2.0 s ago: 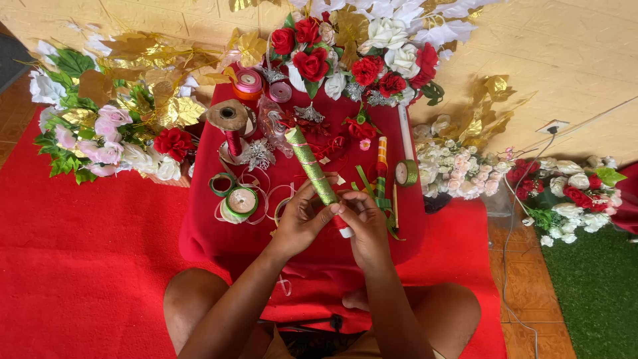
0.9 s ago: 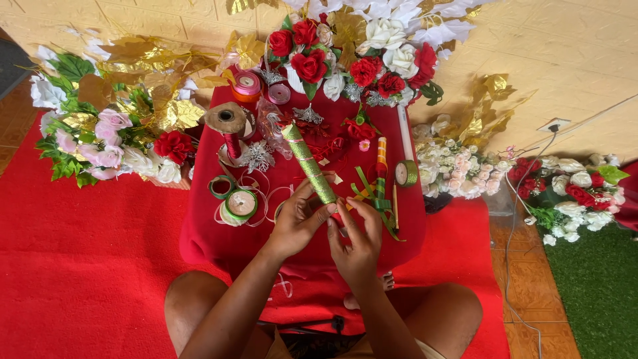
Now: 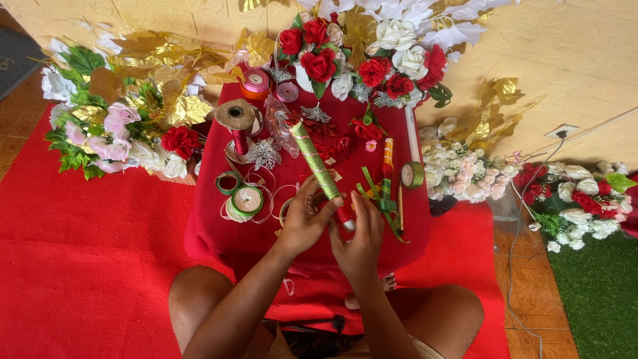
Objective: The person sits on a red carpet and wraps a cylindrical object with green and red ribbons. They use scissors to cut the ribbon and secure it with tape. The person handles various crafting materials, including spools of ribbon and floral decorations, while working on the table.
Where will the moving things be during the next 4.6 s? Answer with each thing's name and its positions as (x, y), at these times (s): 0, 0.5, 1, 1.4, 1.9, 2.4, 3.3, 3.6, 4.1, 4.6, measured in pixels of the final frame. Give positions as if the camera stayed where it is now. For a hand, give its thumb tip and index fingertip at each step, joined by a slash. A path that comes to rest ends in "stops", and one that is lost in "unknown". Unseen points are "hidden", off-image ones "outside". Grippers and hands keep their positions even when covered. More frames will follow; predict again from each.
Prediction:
green and red ribbon-wrapped tube: (322, 176) (350, 193) (358, 210) (348, 233) (336, 242) (326, 250) (329, 229) (326, 227) (321, 228) (331, 220)
left hand: (339, 200)/(335, 176) (342, 204)/(338, 191) (314, 199)/(315, 184) (331, 226)/(334, 203) (333, 234)/(338, 220) (332, 264)/(342, 244) (340, 252)/(343, 233) (341, 245)/(341, 224) (344, 248)/(341, 226) (350, 251)/(340, 216)
right hand: (332, 218)/(353, 193) (356, 234)/(353, 222) (366, 244)/(351, 237) (361, 268)/(342, 263) (351, 279)/(342, 276) (346, 286)/(327, 281) (341, 269)/(339, 251) (343, 264)/(349, 246) (345, 261)/(353, 248) (349, 253)/(357, 245)

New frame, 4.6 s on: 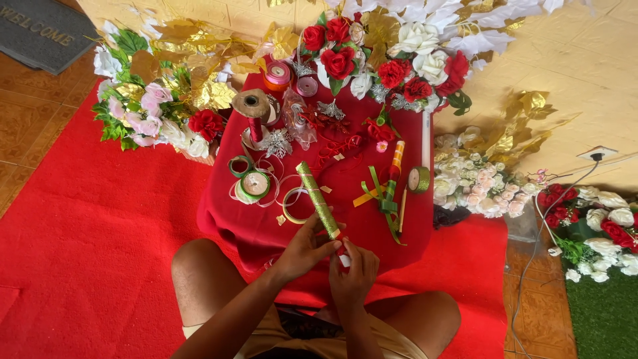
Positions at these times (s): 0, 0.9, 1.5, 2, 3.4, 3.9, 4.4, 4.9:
green and red ribbon-wrapped tube: (324, 213) (330, 253) (330, 256) (336, 262) (336, 236) (368, 224) (373, 221) (341, 216)
left hand: (337, 244)/(334, 210) (323, 283)/(339, 250) (321, 288)/(338, 253) (326, 293)/(345, 256) (332, 259)/(333, 244) (332, 257)/(341, 249) (328, 275)/(329, 239) (316, 250)/(317, 238)
right hand: (338, 247)/(345, 240) (358, 224)/(356, 212) (367, 229)/(366, 224) (368, 229)/(363, 226) (331, 234)/(339, 218) (375, 220)/(379, 203) (380, 215)/(382, 202) (335, 207)/(352, 195)

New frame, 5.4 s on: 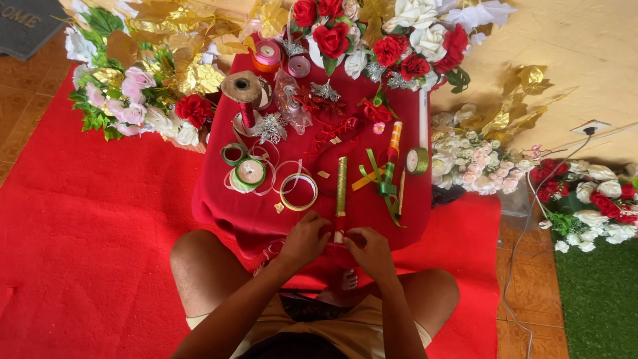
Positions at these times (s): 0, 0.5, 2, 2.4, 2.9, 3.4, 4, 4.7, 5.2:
red thread spool with cardboard ends: (245, 107) (245, 107) (245, 107) (245, 107) (245, 107) (245, 107) (245, 107) (238, 101) (348, 137)
left hand: (328, 233)/(329, 225) (331, 231)/(330, 228) (332, 234)/(324, 229) (319, 249)/(323, 228) (306, 258)/(315, 251) (272, 253)/(277, 245) (268, 246)/(274, 241) (265, 244)/(271, 238) (262, 244)/(269, 239)
right hand: (344, 237)/(348, 231) (349, 236)/(350, 237) (358, 240)/(363, 247) (344, 247)/(350, 235) (346, 237)/(354, 227) (334, 162)/(335, 152) (364, 126)/(367, 127) (230, 102)/(229, 67) (374, 145)/(402, 122)

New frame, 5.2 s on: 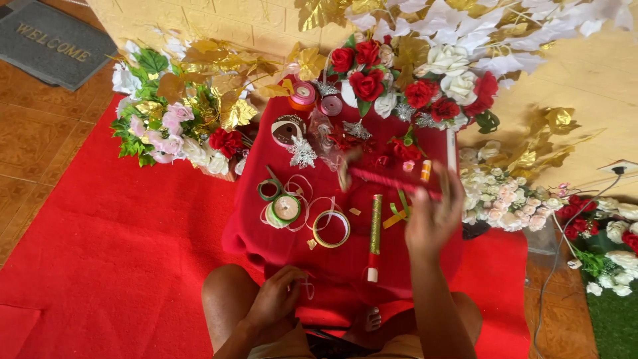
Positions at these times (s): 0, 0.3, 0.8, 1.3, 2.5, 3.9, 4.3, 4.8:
red thread spool with cardboard ends: (391, 182) (389, 274) (406, 288) (414, 293) (421, 275) (384, 291) (417, 293) (447, 295)
silver snowflake ornament: (302, 153) (302, 153) (302, 153) (303, 147) (400, 134) stops
left hand: (299, 282)/(306, 278) (347, 298)/(341, 275) (357, 251)/(353, 233) (329, 160)/(304, 142) (384, 285)/(373, 250) (362, 269)/(361, 268) (365, 281)/(368, 289) (355, 284)/(359, 296)
right hand: (423, 194)/(451, 173) (421, 276)/(437, 252) (436, 303)/(454, 281) (446, 310)/(465, 290) (456, 292)/(484, 276) (399, 317)/(421, 309) (456, 315)/(484, 298) (488, 315)/(521, 300)

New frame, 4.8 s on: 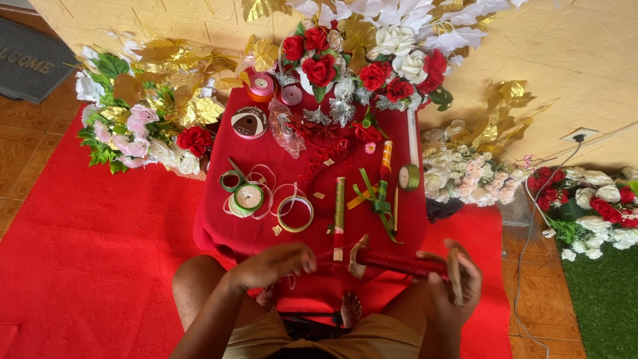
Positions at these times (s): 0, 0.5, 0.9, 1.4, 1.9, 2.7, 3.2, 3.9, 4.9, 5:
red thread spool with cardboard ends: (402, 263) (408, 256) (402, 284) (405, 279) (393, 289) (392, 278) (393, 269) (393, 287) (508, 218) (515, 217)
left hand: (305, 257)/(314, 270) (327, 282)/(335, 287) (278, 217)/(284, 231) (334, 291)/(350, 242) (325, 253)/(328, 261) (303, 254)/(321, 227) (328, 263)/(334, 271) (336, 241)/(336, 245) (299, 271)/(305, 276) (283, 263)/(290, 267)
right hand: (431, 275)/(459, 256) (439, 269)/(464, 254) (433, 283)/(446, 259) (438, 280)/(451, 252) (422, 283)/(429, 257) (423, 276)/(434, 249) (422, 270)/(437, 252) (426, 285)/(438, 262) (534, 239)/(571, 237) (542, 239)/(580, 240)

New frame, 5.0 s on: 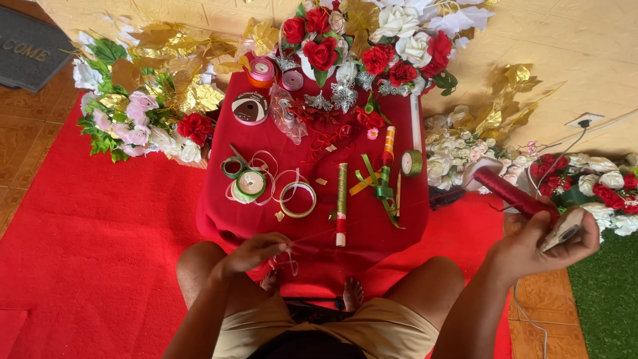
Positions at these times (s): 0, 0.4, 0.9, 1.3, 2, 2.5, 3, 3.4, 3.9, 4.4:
red thread spool with cardboard ends: (516, 198) (513, 198) (357, 255) (339, 221) (280, 191) (300, 190) (291, 192) (301, 193) (317, 196) (276, 173)
left hand: (285, 247)/(292, 252) (264, 270)/(275, 265) (337, 265)/(352, 232) (339, 244)/(347, 226) (308, 199)/(298, 182) (320, 197)/(316, 183) (301, 191)/(305, 186) (321, 231)/(311, 199) (326, 246)/(322, 200) (288, 206)/(277, 159)
right hand: (544, 219)/(581, 219) (539, 219)/(583, 223) (370, 252)/(377, 210) (391, 216)/(390, 168) (322, 238)/(319, 226) (308, 241)/(302, 243) (376, 220)/(365, 225) (390, 224)/(381, 227) (391, 223)/(382, 223) (376, 250)/(368, 255)

